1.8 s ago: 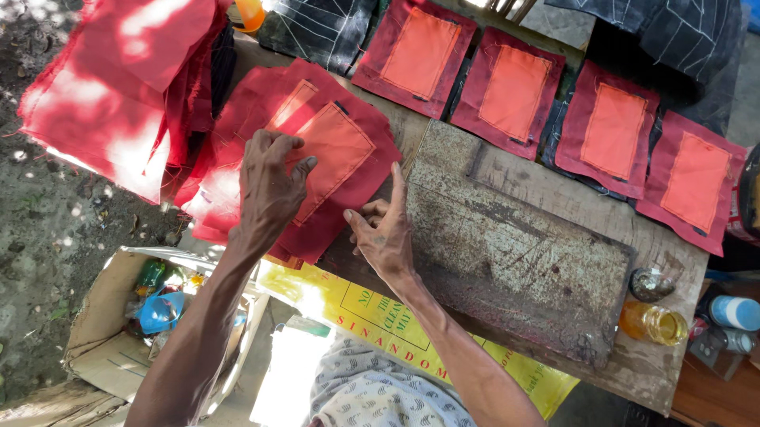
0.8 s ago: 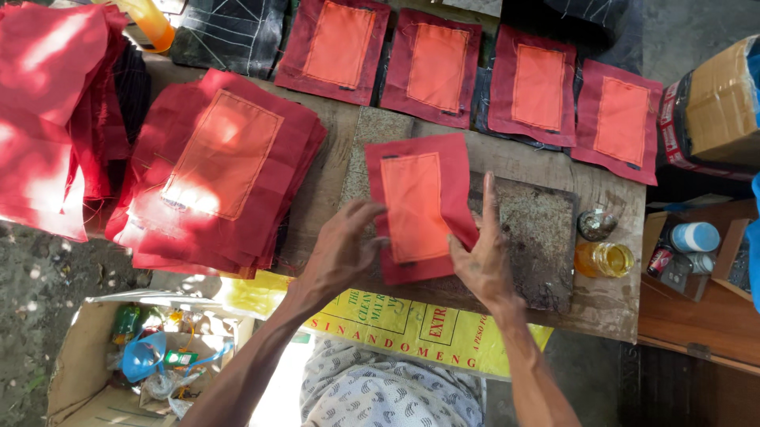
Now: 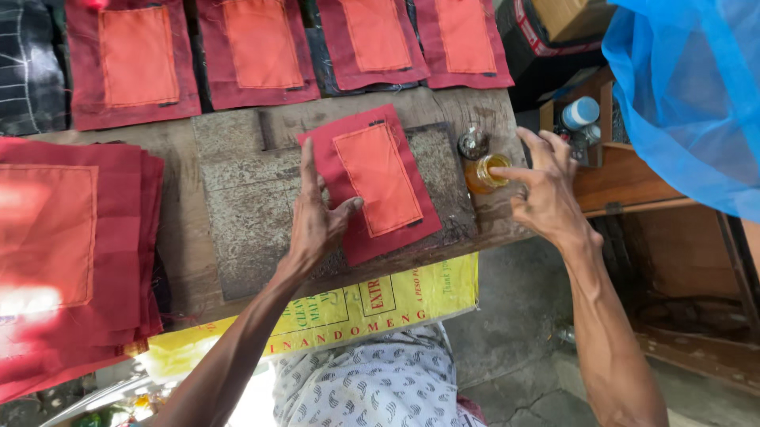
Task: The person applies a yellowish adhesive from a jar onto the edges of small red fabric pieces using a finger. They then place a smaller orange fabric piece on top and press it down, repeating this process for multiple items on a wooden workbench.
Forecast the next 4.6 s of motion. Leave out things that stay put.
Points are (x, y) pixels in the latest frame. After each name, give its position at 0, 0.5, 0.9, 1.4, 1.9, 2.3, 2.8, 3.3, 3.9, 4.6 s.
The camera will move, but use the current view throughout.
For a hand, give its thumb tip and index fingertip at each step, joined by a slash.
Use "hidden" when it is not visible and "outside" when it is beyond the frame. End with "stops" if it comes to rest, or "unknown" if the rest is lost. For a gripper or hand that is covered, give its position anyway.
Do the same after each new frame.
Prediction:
red fabric piece with orange patch: (375, 181) (390, 150) (414, 150) (408, 167) (404, 170) (403, 169) (403, 168) (405, 167) (406, 173) (411, 169)
left hand: (359, 202)/(310, 149) (413, 195)/(399, 135) (433, 182)/(411, 128) (405, 212)/(387, 156) (389, 225)/(380, 154) (382, 228)/(377, 156) (375, 207)/(374, 154) (376, 201)/(376, 149) (373, 193)/(372, 158) (365, 119)/(384, 108)
right hand: (524, 198)/(499, 172) (530, 187)/(510, 157) (529, 202)/(516, 168) (526, 199)/(512, 167) (453, 280)/(462, 220) (440, 281)/(451, 220) (425, 270)/(438, 215) (392, 286)/(381, 227) (433, 275)/(425, 217) (460, 277)/(442, 223)

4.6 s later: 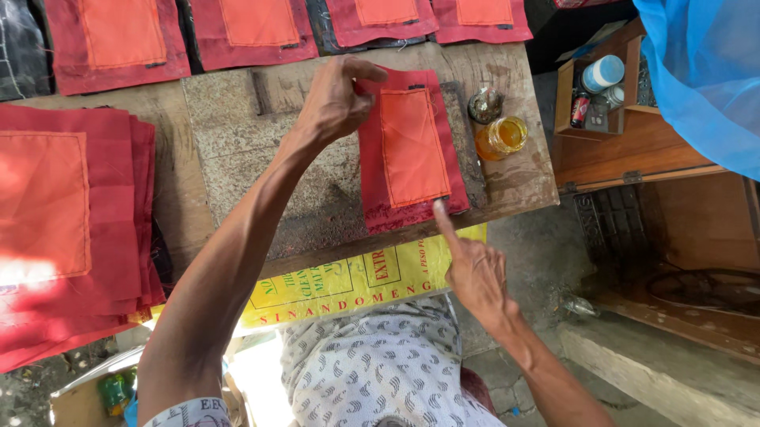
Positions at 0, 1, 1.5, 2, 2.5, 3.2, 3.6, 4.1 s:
red fabric piece with orange patch: (411, 147) (410, 147) (391, 141) (422, 111) (390, 172) stops
left hand: (359, 93)/(380, 80) (369, 98)/(378, 107) (358, 117)/(349, 125) (383, 160)/(394, 84) (355, 216)/(339, 163) (355, 231)/(332, 157) (345, 216)/(325, 155) (332, 186)/(321, 147)
right hand: (463, 261)/(444, 205) (405, 280)/(373, 227) (535, 192)/(514, 167) (539, 155)/(515, 124) (557, 178)/(526, 149) (442, 266)/(451, 203) (369, 292)/(360, 233) (405, 263)/(403, 206)

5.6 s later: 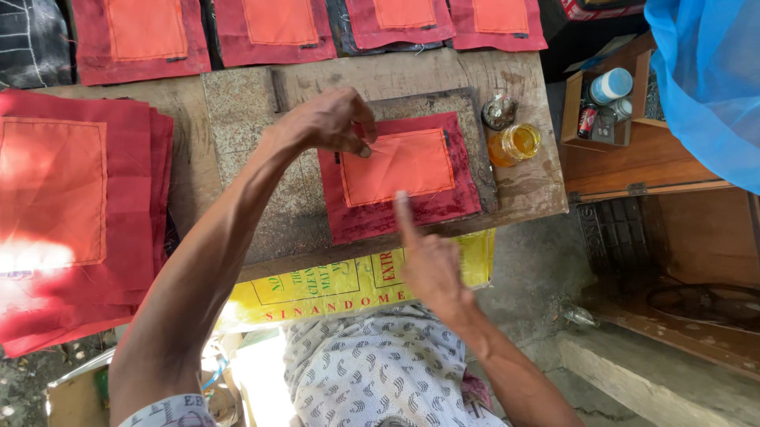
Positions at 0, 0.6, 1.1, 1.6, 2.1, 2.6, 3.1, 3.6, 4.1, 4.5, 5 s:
red fabric piece with orange patch: (397, 171) (398, 168) (395, 174) (394, 167) (397, 168) (396, 167) (399, 172) (398, 166) (372, 128) (410, 97) (411, 145)
left hand: (363, 153)/(368, 139) (365, 145)/(381, 135) (365, 157)/(388, 151) (362, 145)/(376, 152) (363, 144)/(382, 152) (364, 144)/(377, 153) (370, 143)/(383, 150) (365, 143)/(376, 151) (329, 116)/(372, 106) (398, 139)/(427, 61) (400, 194)/(383, 133)
right hand: (415, 260)/(412, 193) (392, 277)/(351, 237) (550, 163)/(524, 152) (430, 256)/(444, 194) (361, 278)/(363, 210) (424, 252)/(435, 182) (441, 240)/(438, 182) (366, 276)/(344, 209) (533, 161)/(509, 142) (537, 165)/(517, 136) (565, 179)/(540, 153)

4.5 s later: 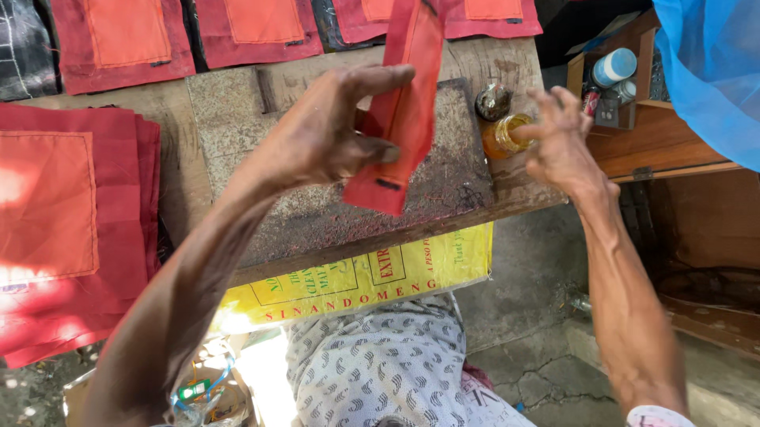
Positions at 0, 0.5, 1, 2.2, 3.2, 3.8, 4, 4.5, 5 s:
red fabric piece with orange patch: (404, 101) (408, 146) (408, 145) (408, 151) (406, 153) (404, 147) (411, 143) (383, 125) (291, 138)
left hand: (393, 144)/(420, 64) (399, 197)/(379, 136) (392, 210)/(375, 138) (371, 186)/(374, 142) (368, 187)/(374, 145) (377, 101)/(388, 61) (383, 100)/(406, 98) (316, 113)/(341, 108) (245, 113)/(280, 66)
right hand: (538, 161)/(517, 133) (567, 177)/(540, 150) (450, 271)/(458, 206) (436, 264)/(433, 203) (458, 257)/(453, 204) (484, 231)/(460, 212) (513, 195)/(498, 150) (551, 178)/(544, 117) (557, 172)/(543, 136)

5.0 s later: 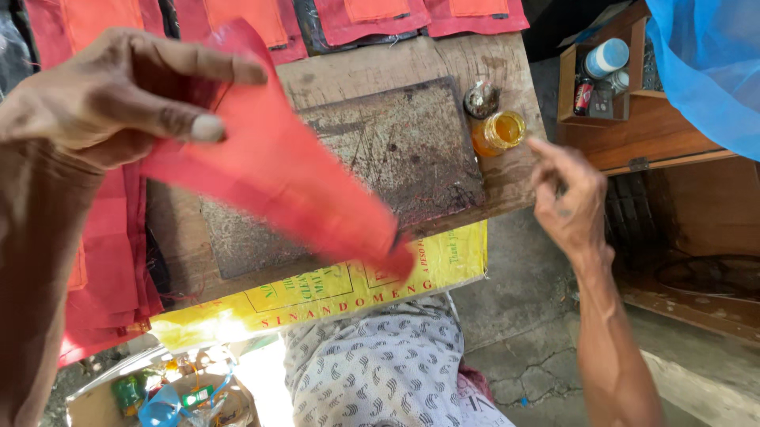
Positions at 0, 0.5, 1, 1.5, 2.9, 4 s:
red fabric piece with orange patch: (271, 154) (382, 84) (389, 169) (385, 175) (387, 180) (386, 183)
left hand: (222, 132)/(257, 82) (318, 121)/(295, 39) (360, 212)/(345, 169) (352, 219)/(339, 166) (328, 202)/(325, 169) (328, 203)/(325, 169)
right hand: (547, 177)/(531, 141) (539, 152)/(513, 129) (556, 176)/(530, 143) (450, 266)/(457, 205) (424, 272)/(421, 206) (476, 257)/(458, 203)

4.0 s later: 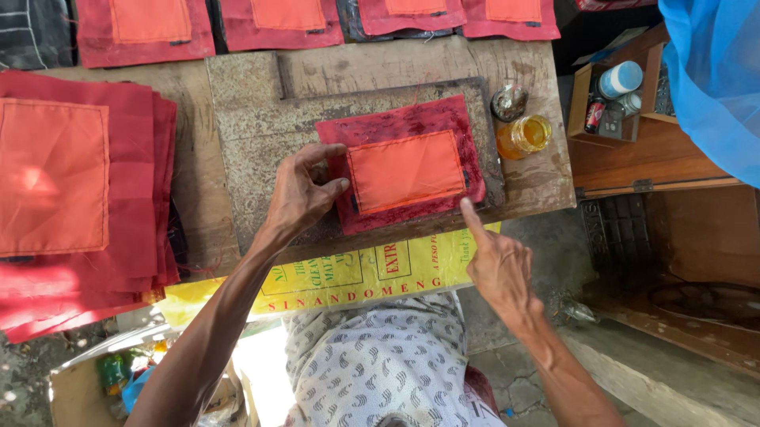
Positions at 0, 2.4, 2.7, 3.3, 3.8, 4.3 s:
red fabric piece with orange patch: (404, 167) outside outside outside outside outside
left hand: (345, 182)/(344, 148) outside outside outside outside outside

